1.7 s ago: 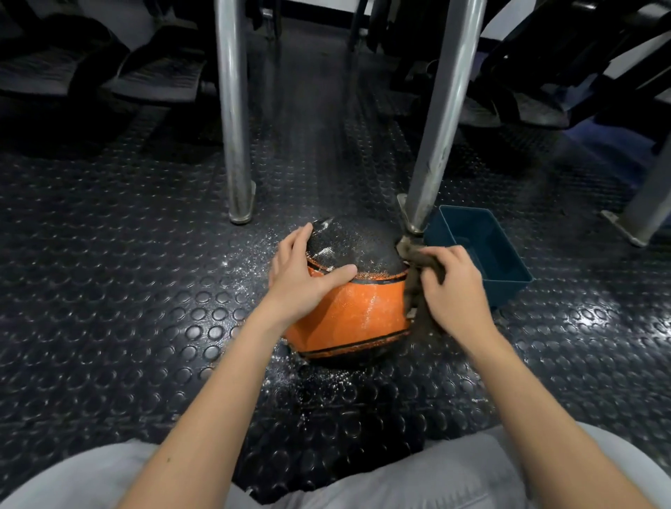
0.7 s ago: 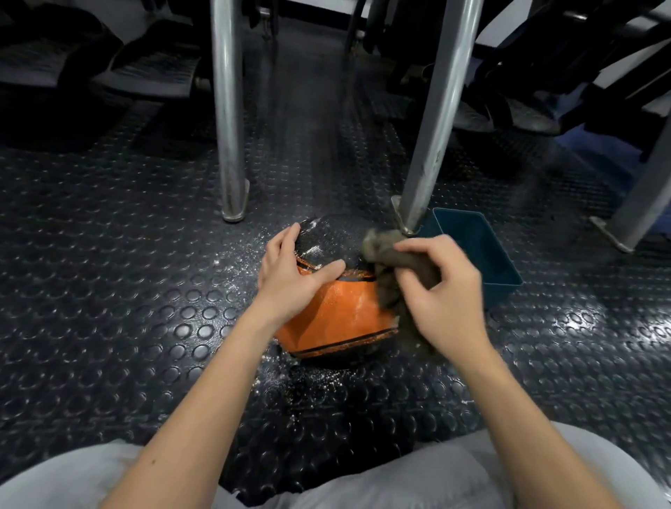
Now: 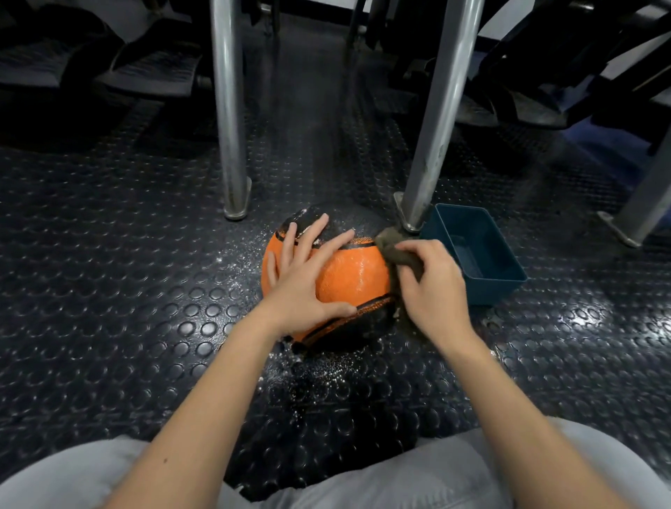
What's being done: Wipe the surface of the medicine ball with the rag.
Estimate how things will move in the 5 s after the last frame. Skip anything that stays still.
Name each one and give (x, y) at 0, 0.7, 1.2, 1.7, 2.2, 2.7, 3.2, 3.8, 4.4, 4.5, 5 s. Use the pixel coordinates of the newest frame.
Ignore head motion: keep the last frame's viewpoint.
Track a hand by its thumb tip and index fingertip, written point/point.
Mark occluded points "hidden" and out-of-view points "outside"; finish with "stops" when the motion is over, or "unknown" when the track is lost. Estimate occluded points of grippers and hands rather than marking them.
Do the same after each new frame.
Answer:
dark olive rag: (402, 262) (410, 263) (397, 265) (365, 293) (402, 290) (420, 254) (397, 272) (424, 235) (366, 266) (389, 265) (438, 279)
left hand: (360, 310)/(357, 231) (363, 305)/(354, 228) (362, 303)/(351, 228) (363, 305)/(345, 231) (360, 301)/(349, 228) (362, 302)/(353, 231) (366, 306)/(359, 237) (367, 306)/(354, 231) (370, 307)/(350, 228) (370, 306)/(347, 226) (369, 276)/(349, 221)
right hand: (403, 266)/(394, 247) (419, 261)/(408, 244) (396, 274)/(384, 255) (367, 301)/(354, 282) (411, 277)/(405, 263) (430, 243)/(426, 224) (402, 263)/(392, 251) (437, 234)/(436, 202) (383, 268)/(361, 247) (401, 268)/(377, 248) (439, 270)/(420, 251)

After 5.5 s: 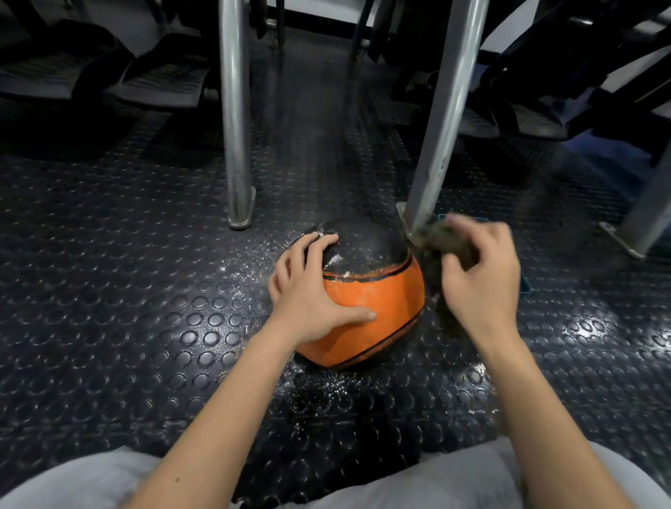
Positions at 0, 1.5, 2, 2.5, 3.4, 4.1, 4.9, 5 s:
orange and black medicine ball: (352, 292) (349, 298) (339, 306) (338, 334) (341, 342) (341, 341) (335, 341) (334, 345)
dark olive rag: (446, 247) (401, 285) (400, 301) (402, 308) (413, 305) (398, 295) (428, 296) (420, 291)
left hand: (379, 311)/(340, 230) (376, 320)/(351, 232) (335, 266)/(314, 222) (346, 304)/(334, 257) (379, 315)/(347, 261) (364, 314)/(354, 262) (375, 297)/(374, 278) (371, 297)/(370, 279)
right hand: (452, 244)/(448, 207) (402, 272)/(393, 257) (393, 280)/(385, 271) (391, 295)/(380, 284) (405, 286)/(389, 272) (396, 275)/(385, 258) (434, 290)/(410, 277) (420, 280)/(399, 265)

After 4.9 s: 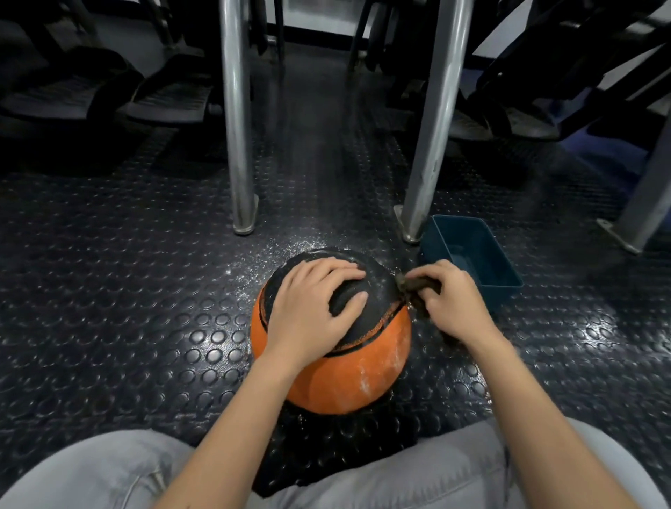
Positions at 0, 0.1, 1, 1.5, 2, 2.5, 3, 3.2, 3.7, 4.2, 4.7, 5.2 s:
orange and black medicine ball: (330, 331) (329, 334) (327, 326) (328, 327) (329, 328) (330, 327) (331, 327) (331, 328) (338, 333) stops
dark olive rag: (418, 290) (408, 283) (401, 287) (424, 276) (426, 267) (400, 300) (435, 272) (407, 293) (413, 299) (429, 271) (404, 287) (422, 283)
left hand: (366, 288)/(366, 273) (362, 289)/(362, 274) (355, 279)/(354, 262) (357, 279)/(355, 262) (362, 281)/(360, 265) (362, 282)/(359, 265) (366, 283)/(363, 267) (365, 287)/(363, 271) (366, 294)/(342, 256) (373, 296)/(346, 257) (377, 299)/(350, 260) (379, 302)/(354, 261)
right hand: (424, 284)/(401, 272) (408, 274)/(387, 259) (410, 286)/(380, 271) (437, 272)/(413, 256) (424, 251)/(414, 224) (390, 283)/(374, 265) (427, 259)/(421, 246) (401, 284)/(392, 272) (398, 288)/(387, 273) (428, 258)/(415, 234) (396, 271)/(387, 250) (436, 269)/(406, 257)

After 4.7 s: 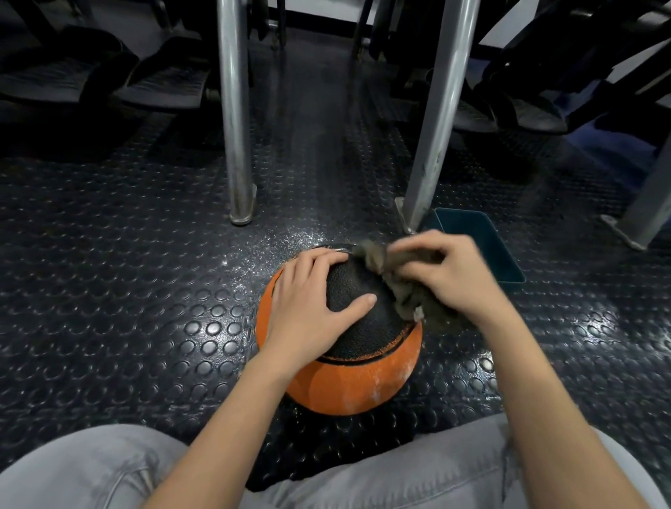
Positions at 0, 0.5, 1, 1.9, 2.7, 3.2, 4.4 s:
orange and black medicine ball: (340, 330) (340, 329) (341, 330) (342, 329) (341, 330) (344, 331) (356, 331)
dark olive rag: (405, 281) (424, 277) (418, 267) (420, 283) (424, 282) (381, 237) (413, 262)
left hand: (376, 293)/(349, 252) (378, 296)/(353, 253) (380, 297)/(352, 252) (380, 296)/(358, 252) (383, 297)/(355, 251) (368, 298)/(339, 245) (388, 305)/(356, 248)
right hand: (396, 264)/(387, 243) (438, 262)/(407, 249) (420, 246)/(402, 224) (432, 263)/(400, 259) (434, 255)/(407, 250) (402, 246)/(372, 229) (425, 245)/(398, 250)

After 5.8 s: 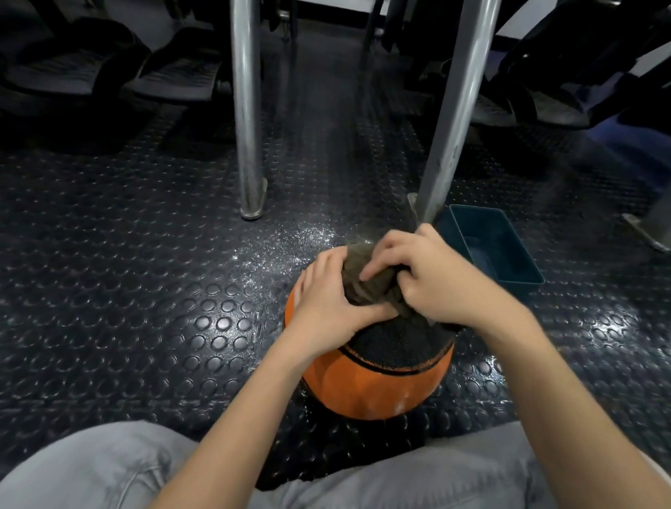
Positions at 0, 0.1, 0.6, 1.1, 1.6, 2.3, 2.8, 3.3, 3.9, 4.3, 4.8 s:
orange and black medicine ball: (369, 332) (371, 330) (370, 331) (360, 328) (351, 325) stops
dark olive rag: (374, 278) (394, 266) (447, 263) (431, 275) (445, 293) (426, 273) (445, 261) (425, 278) (438, 267) (422, 271) (435, 272)
left hand: (405, 308)/(364, 245) (407, 306)/(367, 242) (405, 306)/(365, 242) (377, 292)/(362, 243) (372, 259)/(351, 239) (361, 259)/(347, 234) (365, 264)/(349, 239) (367, 263)/(352, 238) (370, 266)/(354, 241) (366, 267)/(351, 241) (376, 269)/(359, 243)
right hand: (409, 262)/(355, 272) (423, 249)/(377, 252) (472, 242)/(428, 229) (441, 256)/(404, 240) (439, 272)/(408, 260) (442, 260)/(402, 251) (453, 242)/(429, 218) (432, 264)/(398, 255) (446, 250)/(419, 236) (433, 257)/(408, 247) (459, 260)/(429, 261)

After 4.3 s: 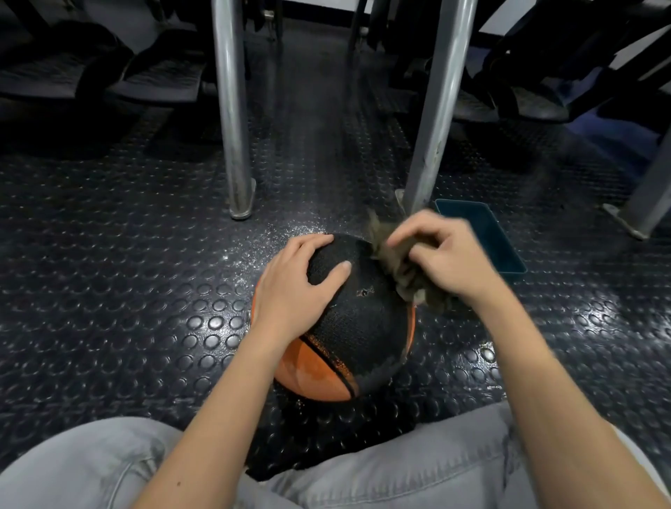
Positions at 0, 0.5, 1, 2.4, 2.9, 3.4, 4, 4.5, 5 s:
dark olive rag: (405, 262) (419, 264) (418, 281) (414, 290) (425, 285) (423, 267) (408, 271) (406, 281) (421, 276)
right hand: (415, 249)/(390, 240) (441, 252)/(412, 253) (413, 265)/(384, 260) (394, 274)/(377, 256) (412, 273)/(403, 257) (414, 244)/(410, 229) (390, 251)/(383, 232) (385, 265)/(378, 248) (419, 263)/(403, 246)

